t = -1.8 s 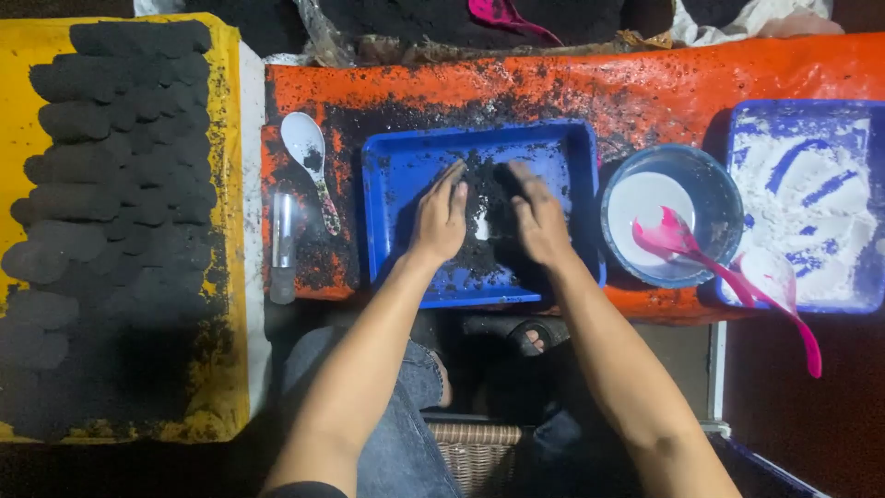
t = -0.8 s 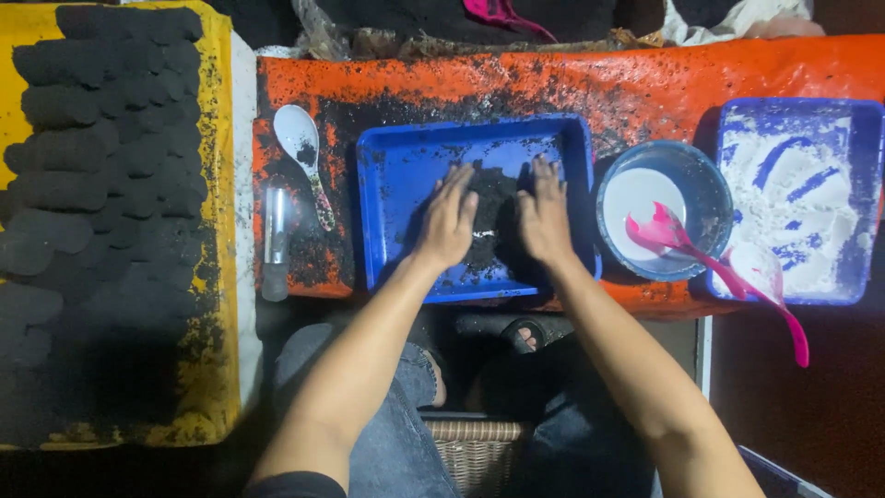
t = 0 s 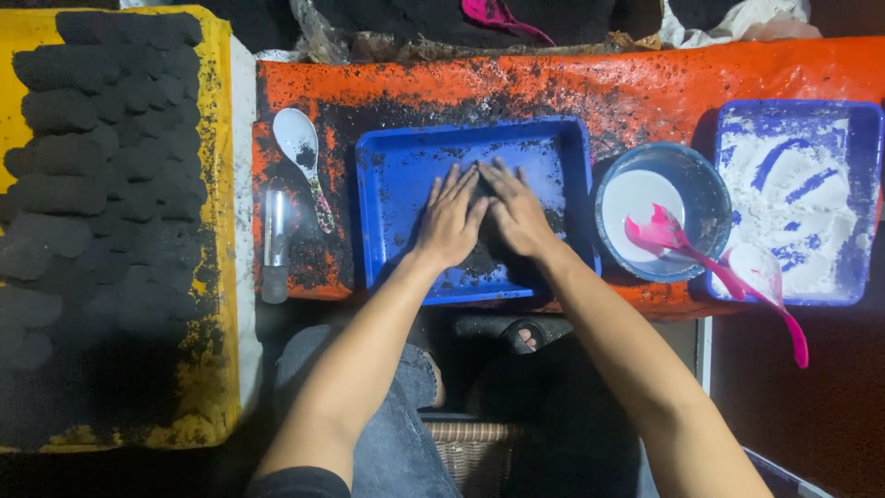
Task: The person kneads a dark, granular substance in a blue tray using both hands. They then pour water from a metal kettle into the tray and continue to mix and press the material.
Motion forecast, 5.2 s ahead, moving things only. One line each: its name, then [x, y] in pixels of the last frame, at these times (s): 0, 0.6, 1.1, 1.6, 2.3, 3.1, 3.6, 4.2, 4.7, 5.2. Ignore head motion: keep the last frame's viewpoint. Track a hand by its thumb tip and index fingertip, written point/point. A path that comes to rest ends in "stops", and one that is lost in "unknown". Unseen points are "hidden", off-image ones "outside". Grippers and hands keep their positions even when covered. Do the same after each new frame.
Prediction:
left hand: [488, 199]/[481, 174] [476, 193]/[484, 171] [435, 160]/[455, 156] [486, 206]/[482, 178] [491, 243]/[461, 178] [469, 179]/[474, 169] [433, 164]/[445, 167] [450, 181]/[462, 197] [449, 176]/[459, 199] [454, 166]/[467, 200]
right hand: [496, 201]/[478, 166] [509, 189]/[497, 184] [442, 276]/[450, 193] [489, 287]/[488, 184] [488, 251]/[499, 179] [483, 195]/[474, 180] [467, 207]/[476, 170] [457, 245]/[472, 173] [465, 236]/[460, 198] [460, 223]/[462, 195]

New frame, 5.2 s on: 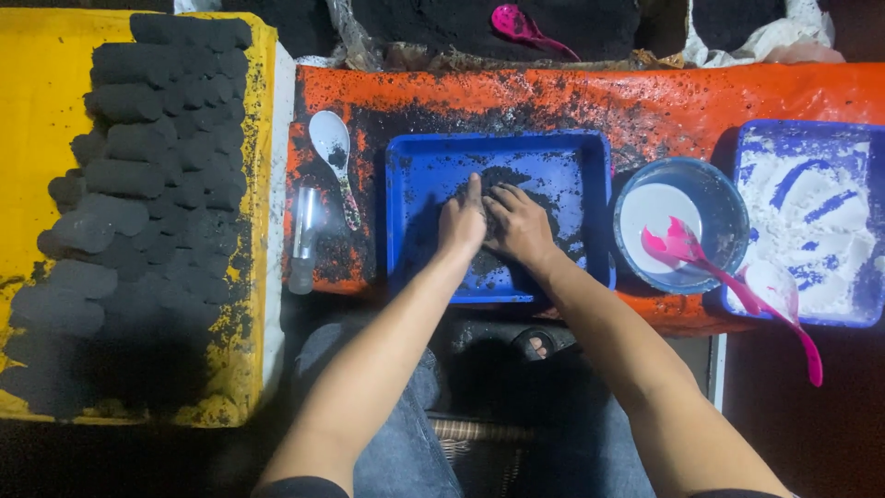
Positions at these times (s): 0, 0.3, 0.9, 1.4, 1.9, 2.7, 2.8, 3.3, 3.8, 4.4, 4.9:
left hand: [481, 171]/[490, 205] [476, 166]/[483, 196] [462, 173]/[476, 193] [473, 173]/[453, 184] [482, 177]/[492, 188] [478, 169]/[490, 192] [468, 161]/[486, 187] [469, 160]/[489, 191] [462, 156]/[477, 188] [489, 192]/[453, 179] [495, 220]/[490, 181]
right hand: [480, 228]/[484, 201] [479, 229]/[486, 195] [480, 221]/[479, 209] [516, 200]/[521, 166] [479, 222]/[489, 184] [484, 213]/[499, 210] [482, 215]/[497, 202] [470, 231]/[475, 197] [473, 212]/[487, 208] [503, 197]/[520, 164] [498, 197]/[497, 174]

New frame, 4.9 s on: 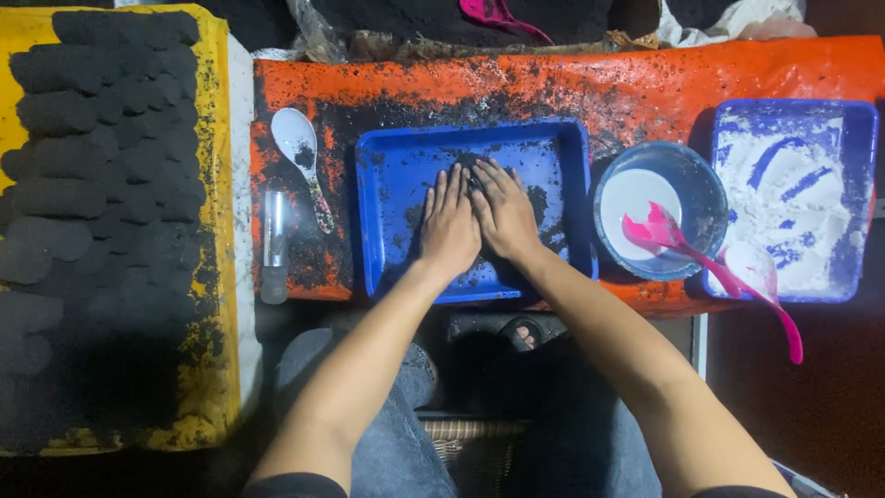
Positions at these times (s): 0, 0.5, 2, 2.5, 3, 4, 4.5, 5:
left hand: [473, 216]/[466, 175] [466, 206]/[451, 182] [465, 178]/[474, 175] [487, 279]/[473, 183] [442, 182]/[435, 165] [452, 189]/[461, 179] [466, 204]/[465, 175] [480, 192]/[468, 203]
right hand: [475, 192]/[473, 167] [448, 229]/[454, 186] [501, 191]/[482, 188] [478, 209]/[492, 172] [480, 211]/[486, 171] [452, 209]/[460, 204] [471, 187]/[482, 164] [487, 187]/[487, 205]

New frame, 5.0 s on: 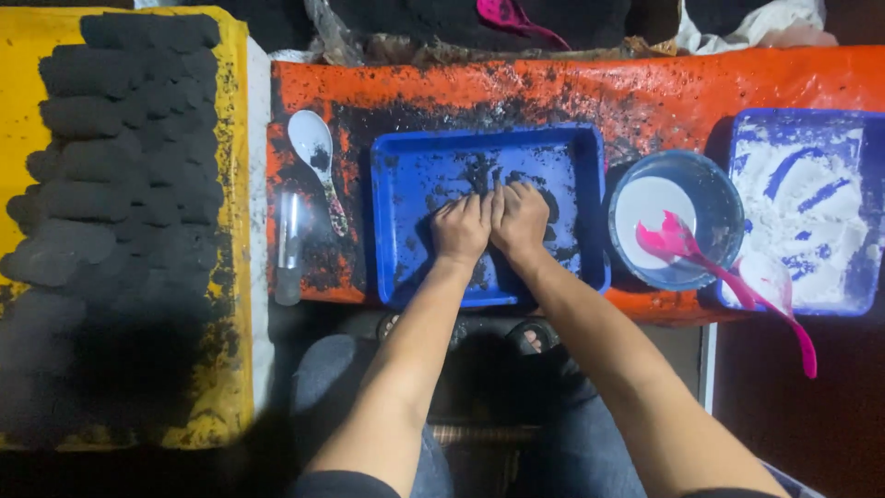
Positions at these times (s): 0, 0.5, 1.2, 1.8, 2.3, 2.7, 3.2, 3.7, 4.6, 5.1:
left hand: [492, 194]/[480, 205] [470, 192]/[465, 172] [460, 209]/[471, 213] [472, 228]/[479, 210] [458, 199]/[463, 185] [505, 210]/[494, 208] [491, 200]/[478, 215] [485, 213]/[488, 197] [463, 206]/[452, 182] [453, 201]/[454, 176]
right hand: [499, 189]/[498, 208] [512, 183]/[507, 169] [473, 215]/[483, 202] [496, 195]/[508, 170] [483, 209]/[499, 207] [505, 219]/[505, 178] [492, 218]/[491, 207] [492, 205]/[503, 204] [487, 200]/[477, 184] [493, 229]/[510, 181]

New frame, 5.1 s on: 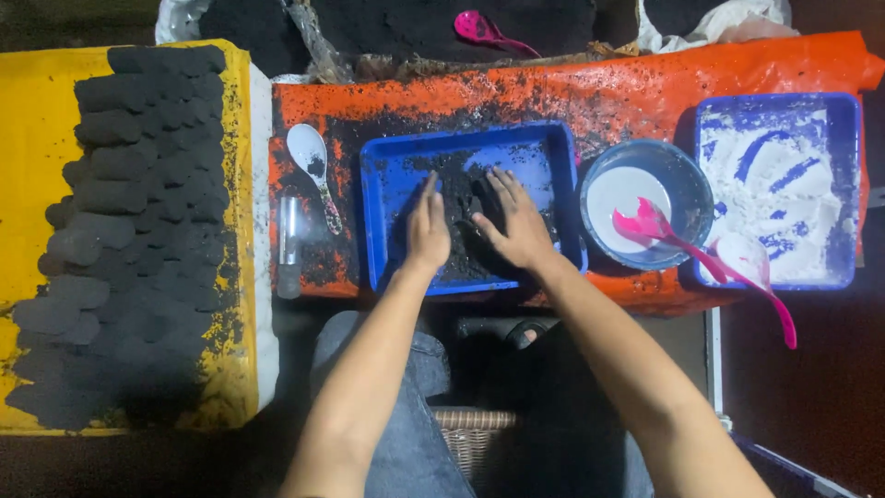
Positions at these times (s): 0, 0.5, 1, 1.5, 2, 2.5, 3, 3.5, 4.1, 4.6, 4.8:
left hand: [433, 194]/[437, 173] [438, 195]/[435, 184] [431, 181]/[443, 170] [467, 197]/[462, 173] [468, 179]/[457, 203] [466, 181]/[462, 199] [462, 201]/[449, 175] [474, 192]/[460, 202] [468, 183]/[457, 202] [470, 181]/[460, 191] [460, 187]/[453, 173]
right hand: [472, 218]/[487, 175] [451, 227]/[454, 219] [459, 245]/[463, 207] [472, 189]/[472, 167] [467, 203]/[475, 206] [470, 189]/[482, 201] [483, 192]/[485, 167] [475, 202]/[487, 204] [475, 198]/[488, 199] [476, 199]/[492, 198] [475, 191]/[492, 196]

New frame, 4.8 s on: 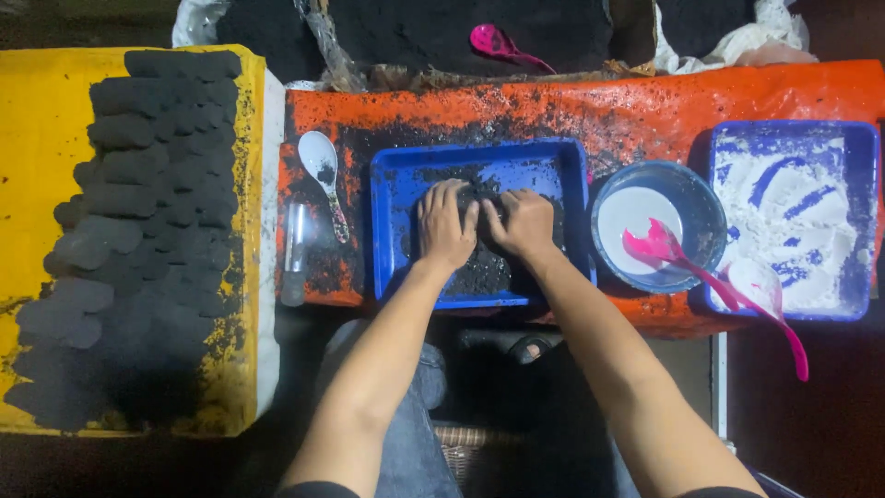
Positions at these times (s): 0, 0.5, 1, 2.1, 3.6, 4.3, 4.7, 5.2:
left hand: [473, 203]/[466, 188] [486, 260]/[471, 224] [459, 222]/[450, 198] [456, 192]/[472, 204] [479, 209]/[465, 184] [473, 195]/[465, 179] [470, 193]/[464, 178] [487, 213]/[467, 183]
right hand: [487, 207]/[504, 212] [493, 230]/[505, 199] [456, 241]/[457, 189] [497, 202]/[519, 174] [469, 222]/[468, 203] [484, 224]/[489, 210] [477, 219]/[495, 217] [488, 219]/[502, 178]

